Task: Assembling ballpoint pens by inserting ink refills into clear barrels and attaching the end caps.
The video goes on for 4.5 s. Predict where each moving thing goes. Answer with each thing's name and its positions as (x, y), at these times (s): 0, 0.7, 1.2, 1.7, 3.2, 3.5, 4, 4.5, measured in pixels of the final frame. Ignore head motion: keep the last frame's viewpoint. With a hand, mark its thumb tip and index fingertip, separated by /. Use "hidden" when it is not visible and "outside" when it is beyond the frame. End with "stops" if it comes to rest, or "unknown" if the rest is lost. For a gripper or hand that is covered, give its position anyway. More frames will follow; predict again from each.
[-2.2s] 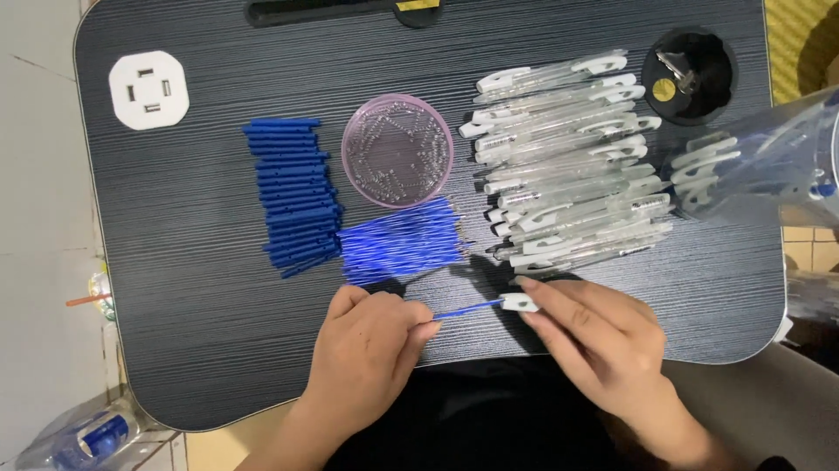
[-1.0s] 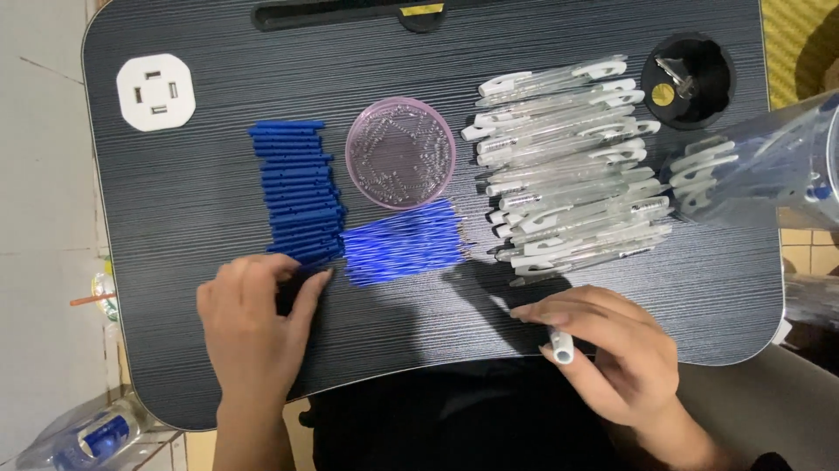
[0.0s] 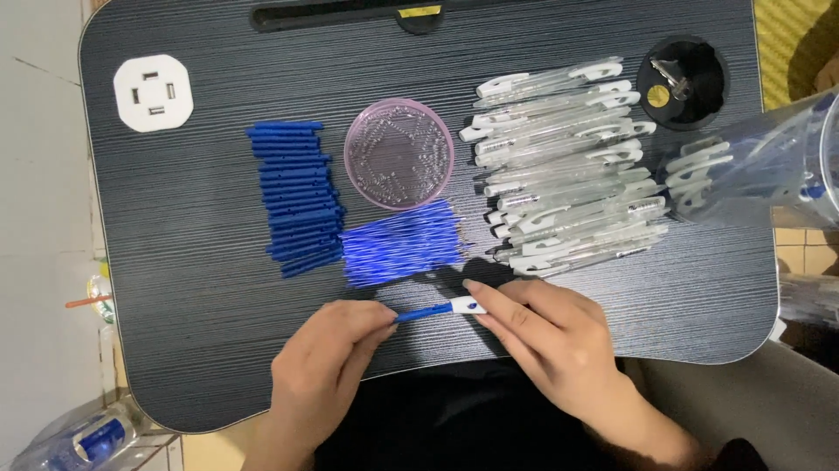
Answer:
clear pen barrel with white clip: (511, 301) (494, 340) hidden hidden hidden hidden hidden hidden
clear pen barrel with white clip: hidden hidden hidden hidden (591, 305) (608, 310) (657, 345) (653, 295)
dark blue pen end cap: (422, 313) (459, 337) hidden hidden hidden hidden hidden hidden
left hand: (387, 329)/(391, 316) (431, 337)/(430, 344) (402, 341)/(423, 325) (319, 339)/(358, 315) (373, 197)/(379, 196) (400, 185)/(387, 176) (408, 199)/(411, 161) (405, 176)/(398, 184)
right hand: (483, 314)/(474, 284) (479, 360)/(452, 331) unknown

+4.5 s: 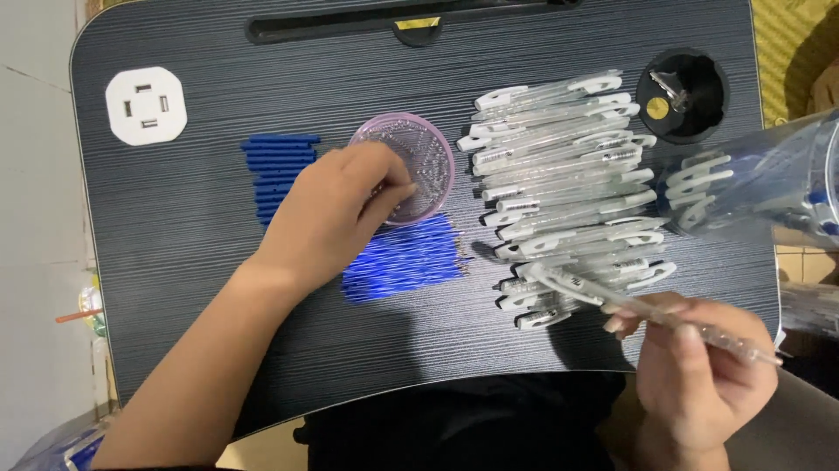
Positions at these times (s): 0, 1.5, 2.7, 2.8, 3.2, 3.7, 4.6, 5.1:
clear pen barrel with white clip: (653, 313) (592, 291) (529, 324) (541, 323) (609, 309) (598, 309) (538, 316) (510, 344)
thin blue ink refill: hidden hidden (447, 336) (452, 361) (609, 309) (598, 309) (553, 313) (525, 342)
dark blue pen end cap: hidden hidden hidden hidden hidden (292, 274) (363, 314) (403, 344)
left hand: (402, 191)/(395, 199) (402, 299)/(395, 300) (409, 354)/(416, 336) (446, 399)/(402, 387) (278, 280)/(266, 272) (264, 277)/(255, 255) (325, 316)/(318, 318) (363, 341)/(361, 336)
right hand: (682, 330)/(681, 313) (604, 285)/(595, 281) (572, 317)/(555, 313) (587, 302)/(566, 304) (624, 283)/(611, 286) (619, 283)/(606, 287) (584, 314)/(564, 306) (550, 346)/(534, 335)

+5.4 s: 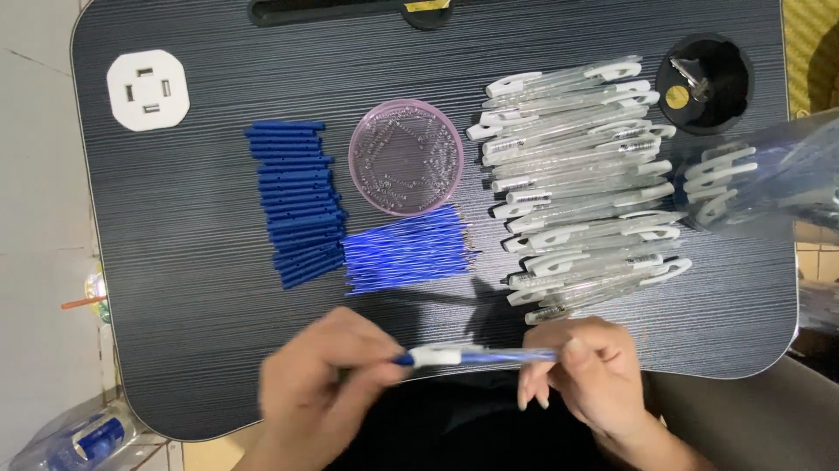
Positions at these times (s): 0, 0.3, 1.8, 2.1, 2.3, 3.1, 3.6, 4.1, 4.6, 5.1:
clear pen barrel with white clip: (596, 300) (596, 300) (596, 300) (596, 300) (596, 300) (648, 361) (713, 344) (575, 326) (563, 345) (618, 346)
small metal spring: hidden hidden hidden hidden hidden hidden (431, 182) (495, 321) hidden hidden
left hand: (389, 364)/(384, 352) (404, 356)/(401, 350) (368, 397)/(383, 358) (364, 386)/(379, 353) (372, 364)/(385, 339) (399, 177)/(390, 180) (418, 188)/(422, 181) (475, 330)/(488, 317) (479, 368)/(459, 330) (393, 288)/(400, 285)
right hand: (566, 336)/(532, 381) (538, 369)/(509, 383) unknown

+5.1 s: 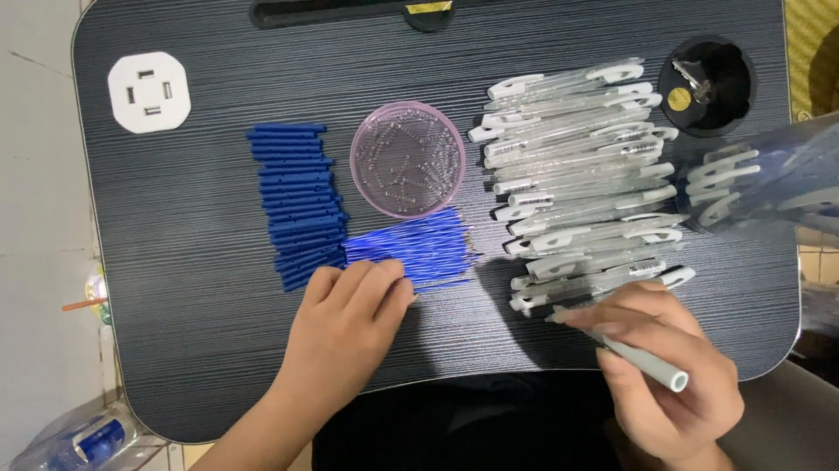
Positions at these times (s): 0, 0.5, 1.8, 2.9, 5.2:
clear pen barrel with white clip: (623, 348) (588, 304) (596, 344) (536, 346) hidden
thin blue ink refill: (417, 287) (448, 326) hidden hidden hidden
dark blue pen end cap: hidden hidden (314, 271) (469, 356) hidden
left hand: (395, 289)/(403, 286) (413, 330)/(425, 334) (302, 273)/(292, 280) (430, 368)/(440, 349) (426, 412)/(430, 383)
right hand: (603, 355)/(608, 330) (568, 302)/(569, 297) (582, 348)/(585, 330) (529, 368)/(491, 331) unknown

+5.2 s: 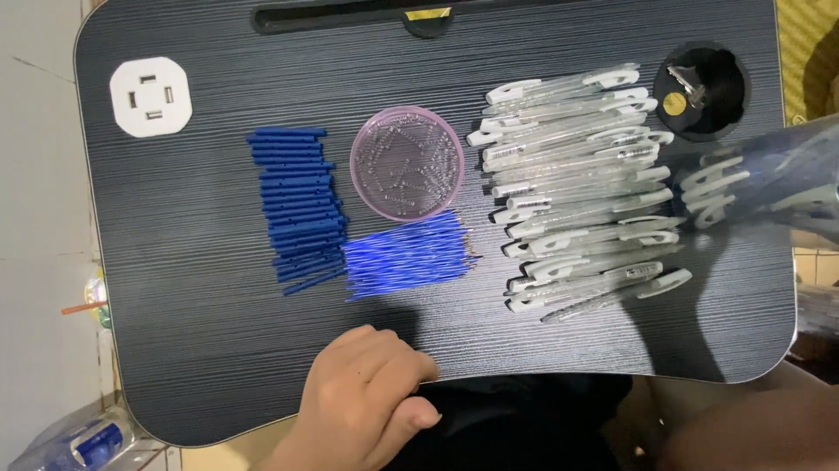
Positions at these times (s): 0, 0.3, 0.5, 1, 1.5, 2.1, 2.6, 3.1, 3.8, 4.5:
clear pen barrel with white clip: (617, 297) (617, 297) (618, 300) (613, 333) (681, 344) (643, 337) (636, 335) (635, 331) (627, 306) (668, 302)
small metal spring: hidden hidden hidden hidden hidden hidden (398, 170) (405, 181) (483, 261) hidden
left hand: (427, 407)/(431, 381) (427, 392)/(425, 370) (418, 367)/(411, 345) (398, 196)/(391, 189) (377, 183)/(381, 186) (392, 187)/(397, 187) (384, 182)/(394, 151) (395, 186)/(395, 176) (464, 283)/(469, 268) (422, 294)/(420, 294)

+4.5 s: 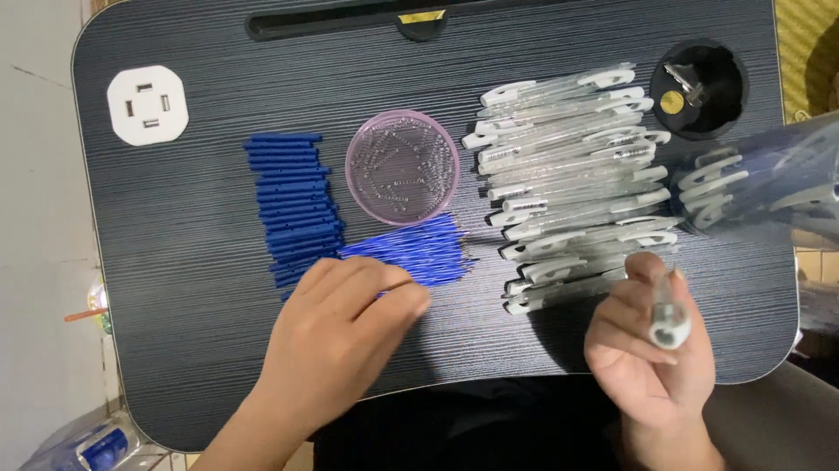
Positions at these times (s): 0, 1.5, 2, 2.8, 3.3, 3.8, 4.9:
clear pen barrel with white clip: (667, 307) (553, 335) (646, 299) (507, 330) (481, 388) (472, 392) (486, 395)
thin blue ink refill: hidden (450, 373) (646, 295) (523, 327) (496, 390) (490, 395) (501, 395)
dark blue pen end cap: (311, 289) (311, 289) (312, 289) (408, 346) (377, 380) (367, 376) (383, 392)
left hand: (420, 300)/(418, 300) (467, 414)/(420, 361) (296, 307)/(278, 294) (366, 355)/(369, 348) (326, 370)/(342, 366) (319, 362)/(337, 361) (333, 367)/(333, 416)
right hand: (671, 275)/(662, 276) (616, 311)/(599, 316) (658, 270)/(646, 270) (563, 325)/(551, 317) (563, 379)/(545, 402) (529, 416)/(526, 392) (544, 404)/(538, 378)

